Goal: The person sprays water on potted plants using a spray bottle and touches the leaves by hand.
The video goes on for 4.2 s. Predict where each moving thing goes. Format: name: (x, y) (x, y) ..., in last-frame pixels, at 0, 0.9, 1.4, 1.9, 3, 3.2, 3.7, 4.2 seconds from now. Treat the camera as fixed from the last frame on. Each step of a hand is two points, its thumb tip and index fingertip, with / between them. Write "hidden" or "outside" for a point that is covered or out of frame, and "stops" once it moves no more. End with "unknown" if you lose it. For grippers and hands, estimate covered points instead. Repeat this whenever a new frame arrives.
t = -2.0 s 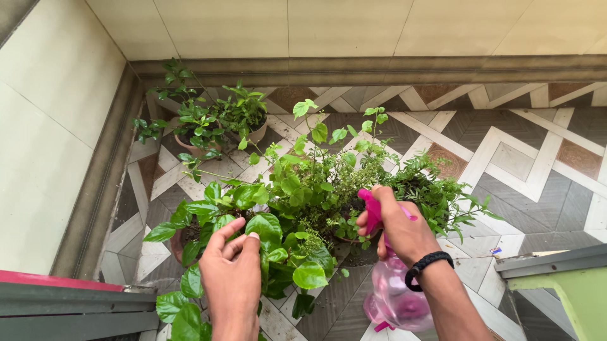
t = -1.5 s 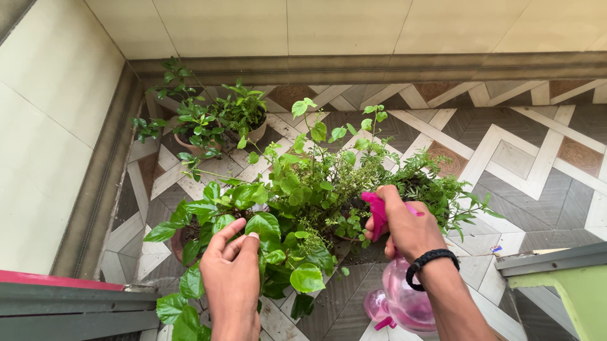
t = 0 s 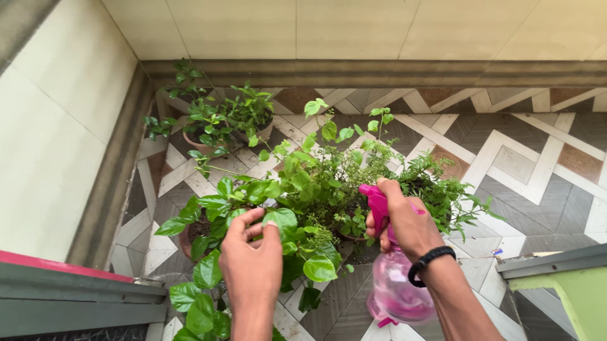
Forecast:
pink spray bottle: (394, 260) (250, 241) (256, 314) (290, 304) (308, 319) (307, 319) (297, 309) (312, 301)
left hand: (269, 223)/(257, 212) (291, 221)/(222, 179) (239, 288)/(248, 264) (278, 278)/(289, 260) (297, 279)/(300, 266) (297, 280)/(301, 281) (296, 274)/(280, 257) (316, 277)/(299, 272)
right hand: (383, 177)/(368, 220) (215, 257)/(224, 177) (289, 237)/(305, 213) (291, 236)/(301, 218) (290, 233)/(294, 240) (290, 233)/(294, 241) (301, 213)/(302, 211) (297, 212)/(292, 199)

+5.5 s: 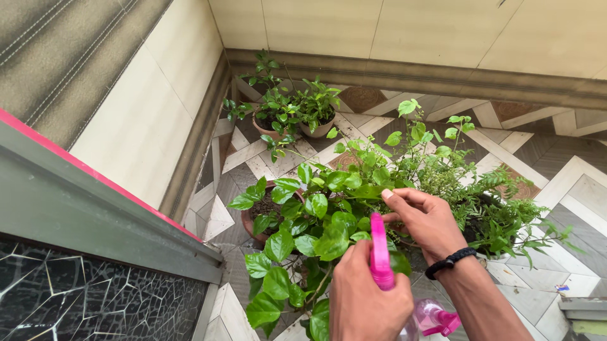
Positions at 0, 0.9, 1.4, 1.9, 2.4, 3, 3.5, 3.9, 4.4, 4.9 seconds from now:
pink spray bottle: (389, 292) (399, 298) (408, 297) (392, 287) (396, 288) (399, 289) (397, 287) (399, 288) (401, 292) (392, 296)
left hand: (395, 271)/(379, 257) (405, 282)/(390, 268) (412, 285)/(398, 272) (402, 270)/(390, 263) (405, 266)/(394, 260) (410, 269)/(402, 264) (404, 264)/(395, 258) (409, 268)/(400, 258) (409, 273)/(401, 266) (403, 276)/(396, 277)
right hand: (388, 196)/(384, 198) (410, 191)/(395, 187) (398, 195)/(391, 188) (404, 191)/(395, 182) (416, 187)/(409, 178) (410, 190)/(405, 180) (438, 177)/(428, 185) (420, 207)/(419, 203) (402, 228)/(399, 216) (405, 224)/(399, 212)

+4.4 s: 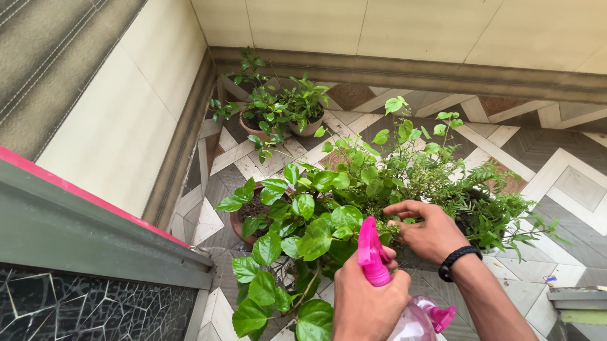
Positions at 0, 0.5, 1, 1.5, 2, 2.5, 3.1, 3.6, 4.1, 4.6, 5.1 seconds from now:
pink spray bottle: (391, 292) (382, 296) (380, 297) (377, 286) (384, 271) (503, 213) (479, 237) (467, 266) (463, 279) (464, 272) (462, 276)
left hand: (398, 273)/(390, 265) (392, 275)/(386, 277) (395, 275)/(385, 276) (385, 264)/(370, 235) (385, 238)/(356, 215) (450, 272)/(410, 212) (392, 247)/(387, 224) (394, 250)/(386, 214) (391, 257)/(398, 215) (379, 241)/(378, 230) (376, 241)/(373, 228)
right hand: (391, 225)/(388, 214) (394, 222)/(388, 210) (391, 215)/(383, 203) (376, 240)/(371, 229) (383, 312)/(346, 223) (542, 192)/(507, 152) (530, 175)/(491, 183) (481, 185)/(457, 194) (447, 198)/(432, 236) (449, 193)/(437, 234) (445, 195)/(441, 240)

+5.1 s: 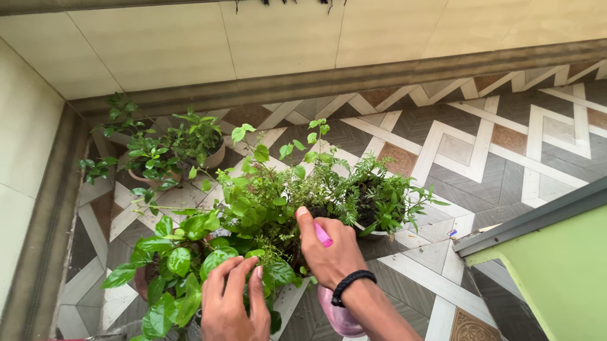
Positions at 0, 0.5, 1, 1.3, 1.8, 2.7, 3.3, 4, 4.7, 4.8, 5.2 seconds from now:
pink spray bottle: (335, 279) (333, 281) (324, 281) (330, 272) (322, 262) (319, 267) (317, 257) (321, 253) stops
left hand: (256, 272)/(252, 260) (251, 268)/(246, 257) (247, 268)/(244, 260) (247, 270)/(241, 262) (248, 268)/(239, 265) (209, 252)/(192, 244) (276, 264)/(259, 251) (269, 233)/(241, 221) (249, 237)/(252, 257) (253, 233)/(253, 255) (246, 232)/(250, 257)
right hand: (302, 209)/(316, 250) (302, 208)/(318, 255) (291, 212)/(309, 252) (301, 206)/(313, 247) (296, 199)/(311, 246) (289, 206)/(304, 249) (289, 206)/(302, 242) (293, 207)/(298, 240) (298, 202)/(301, 237) stops

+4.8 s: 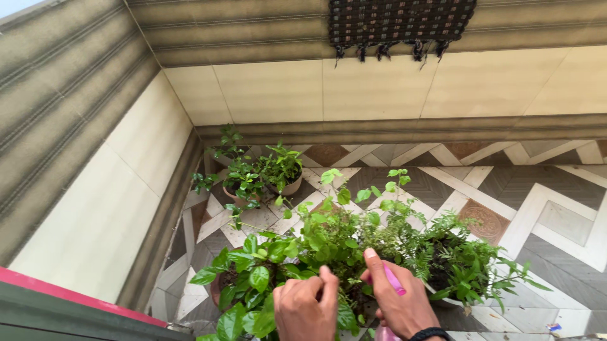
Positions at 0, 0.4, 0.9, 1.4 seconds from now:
pink spray bottle: (391, 308) (393, 310) (413, 321) (421, 318)
left hand: (326, 271)/(323, 292) (319, 268)/(319, 292) (338, 270)/(314, 240) (338, 274)/(317, 238)
right hand: (370, 250)/(368, 286) (371, 249)/(369, 286) (396, 247)/(390, 296) (392, 253)/(397, 288)

